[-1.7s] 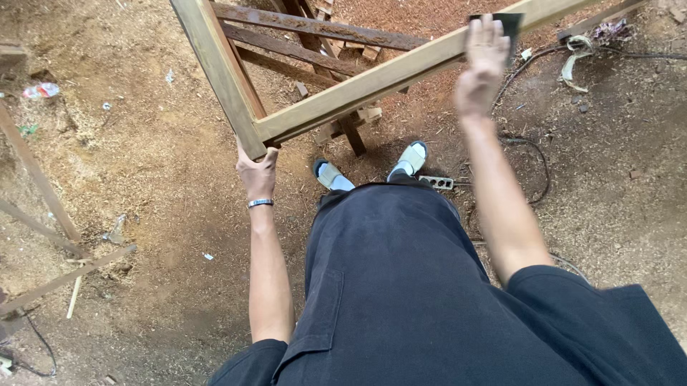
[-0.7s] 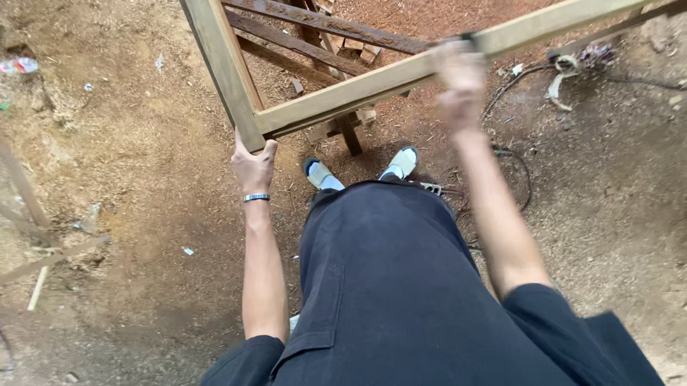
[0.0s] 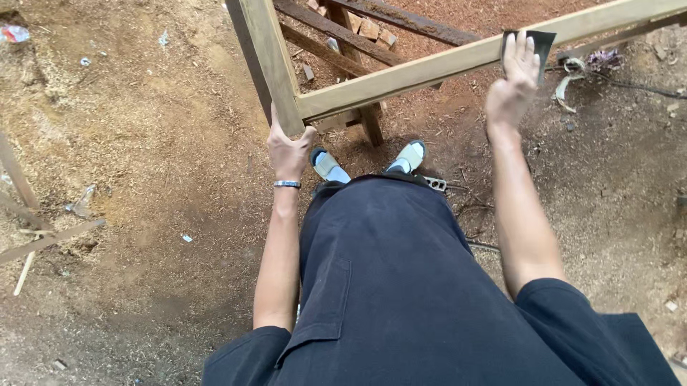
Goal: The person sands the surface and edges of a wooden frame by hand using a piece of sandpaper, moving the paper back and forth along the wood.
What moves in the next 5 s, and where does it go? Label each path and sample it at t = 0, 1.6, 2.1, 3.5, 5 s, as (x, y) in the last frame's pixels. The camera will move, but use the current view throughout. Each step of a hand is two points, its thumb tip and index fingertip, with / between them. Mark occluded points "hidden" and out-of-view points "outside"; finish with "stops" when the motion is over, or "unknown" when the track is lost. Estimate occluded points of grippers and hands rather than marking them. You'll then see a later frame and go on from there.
dark sandpaper piece: (528, 51) (505, 50) (416, 56) (491, 42) (357, 75)
left hand: (318, 124)/(268, 100) (313, 126)/(298, 100) (296, 123)/(283, 96) (297, 116)/(283, 96) (299, 124)/(286, 97)
right hand: (512, 63)/(507, 30) (490, 66)/(481, 52) (414, 72)/(399, 60) (455, 68)/(443, 57) (363, 90)/(342, 83)

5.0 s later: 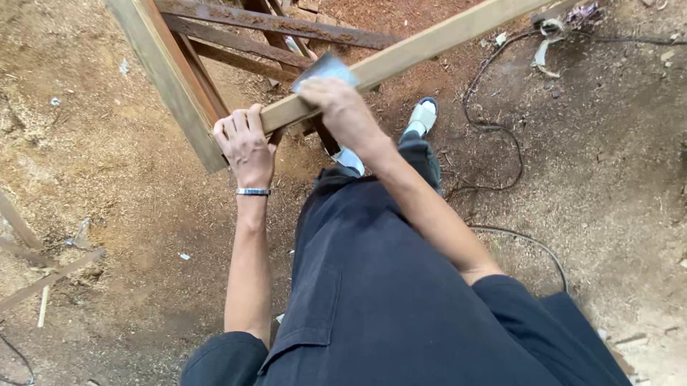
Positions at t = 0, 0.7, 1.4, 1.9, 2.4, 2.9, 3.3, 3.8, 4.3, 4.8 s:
dark sandpaper piece: (325, 77) (351, 63) (401, 51) (361, 82) (324, 101) (468, 10) (471, 9) (323, 99) (373, 72) (365, 76)
left hand: (275, 135)/(256, 108) (263, 141)/(252, 112) (261, 145)/(251, 114) (279, 136)/(256, 110) (274, 139)/(260, 111) (276, 140)/(258, 115) (272, 141)/(258, 115) (279, 139)/(255, 119) (281, 146)/(260, 114) (286, 147)/(259, 118)
right hand: (335, 92)/(311, 87) (363, 69)/(340, 70) (395, 81)/(378, 64) (371, 107)/(359, 89) (338, 118)/(318, 110) (465, 32)/(438, 19) (459, 21)/(434, 22) (338, 123)/(313, 105) (374, 98)/(357, 66) (369, 87)/(353, 68)

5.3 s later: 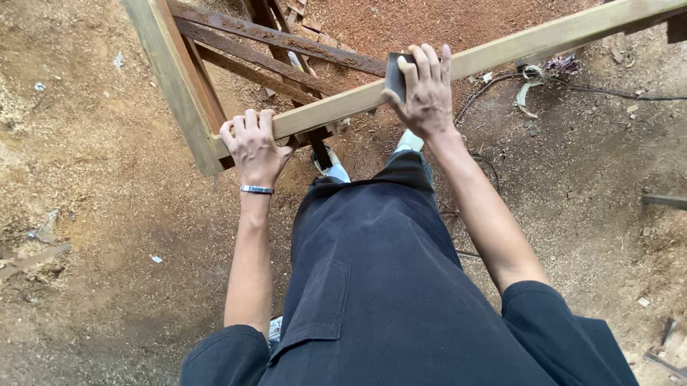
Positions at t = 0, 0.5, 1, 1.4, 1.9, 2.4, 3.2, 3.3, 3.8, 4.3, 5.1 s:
dark sandpaper piece: (408, 75) (360, 88) (381, 86) (486, 54) (441, 64) (471, 62) (556, 61) (561, 58) (503, 102) (374, 135) (419, 104)
left hand: (288, 144)/(267, 118) (287, 141)/(268, 117) (294, 135)/(270, 119) (299, 131)/(271, 121) (312, 141)/(294, 97) (335, 137)/(317, 94) (336, 156)/(329, 118) (346, 157)/(333, 121) (354, 141)/(331, 122) (344, 141)/(316, 118) (338, 134)/(308, 114)
right hand: (373, 93)/(397, 65) (346, 102)/(348, 76) (368, 77)/(374, 95) (469, 43)/(463, 44) (432, 55)/(424, 58) (464, 62)/(456, 58) (568, 28)/(530, 38) (575, 37)/(538, 41) (486, 126)/(487, 81) (372, 133)/(363, 121) (414, 114)/(397, 101)

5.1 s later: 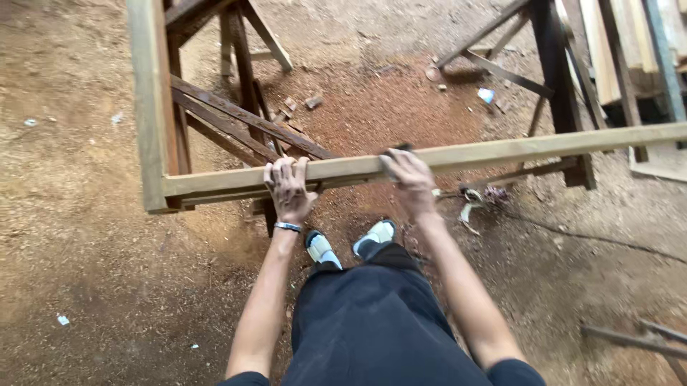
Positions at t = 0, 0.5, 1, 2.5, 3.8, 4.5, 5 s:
dark sandpaper piece: (397, 161) (352, 165) (416, 152) (387, 144) (366, 146) (392, 137) (482, 146)
right hand: (392, 169)/(380, 156) (353, 173)/(347, 158) (404, 141)/(395, 148) (388, 158)/(373, 148) (371, 158)/(356, 145) (390, 150)/(377, 142) (478, 150)/(465, 136)

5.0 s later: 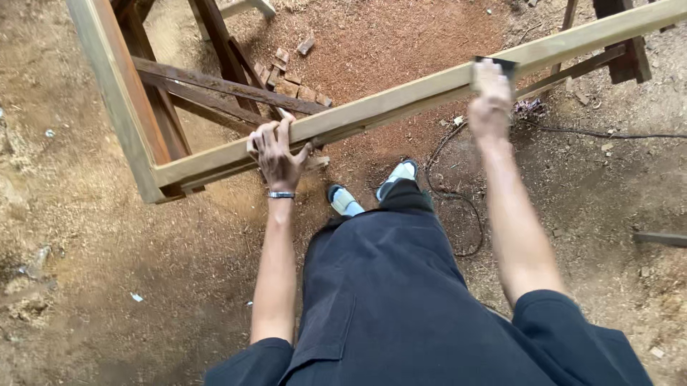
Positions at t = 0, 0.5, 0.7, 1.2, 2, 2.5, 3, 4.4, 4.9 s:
dark sandpaper piece: (494, 74) (449, 69) (436, 78) (474, 74) (371, 89) (408, 79) (381, 95) (406, 92) (384, 106)
left hand: (316, 140)/(287, 118) (315, 132)/(287, 114) (314, 131)/(283, 118) (306, 143)/(284, 116) (341, 140)/(321, 101) (344, 135)/(328, 96) (322, 133)/(324, 99) (321, 137)/(320, 100) (333, 133)/(329, 99)
right hand: (488, 80)/(471, 65) (440, 89)/(422, 67) (427, 100)/(422, 74) (447, 98)/(437, 75) (379, 107)/(360, 89) (411, 102)/(398, 79) (389, 100)/(372, 84) (409, 107)/(393, 90) (383, 113)/(375, 93)

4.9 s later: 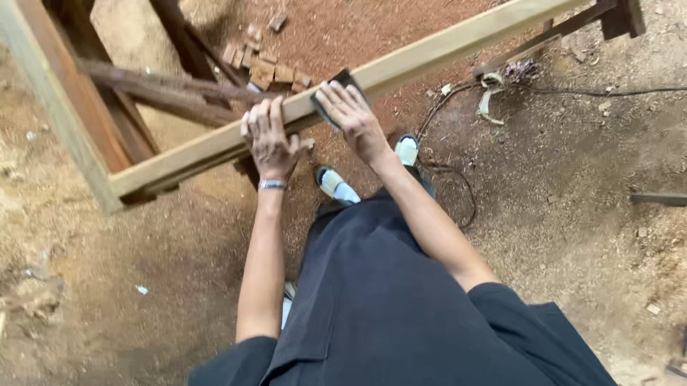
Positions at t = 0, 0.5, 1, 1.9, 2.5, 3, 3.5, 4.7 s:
dark sandpaper piece: (338, 99) (432, 70) (558, 18) (472, 50) (446, 57) (488, 39) (520, 24) (497, 36)
left hand: (290, 131)/(276, 97) (274, 92)/(279, 109) (273, 99)/(284, 112) (271, 100)/(283, 113) (274, 98)/(287, 113) (267, 95)/(278, 109) (270, 100)/(279, 114) (267, 95)/(277, 111)
right hand: (337, 107)/(327, 84) (434, 77)/(428, 65) (530, 41)/(524, 30) (477, 45)/(467, 53) (447, 58)/(438, 64) (479, 49)/(470, 51) (510, 32)/(495, 29) (492, 46)/(477, 41)

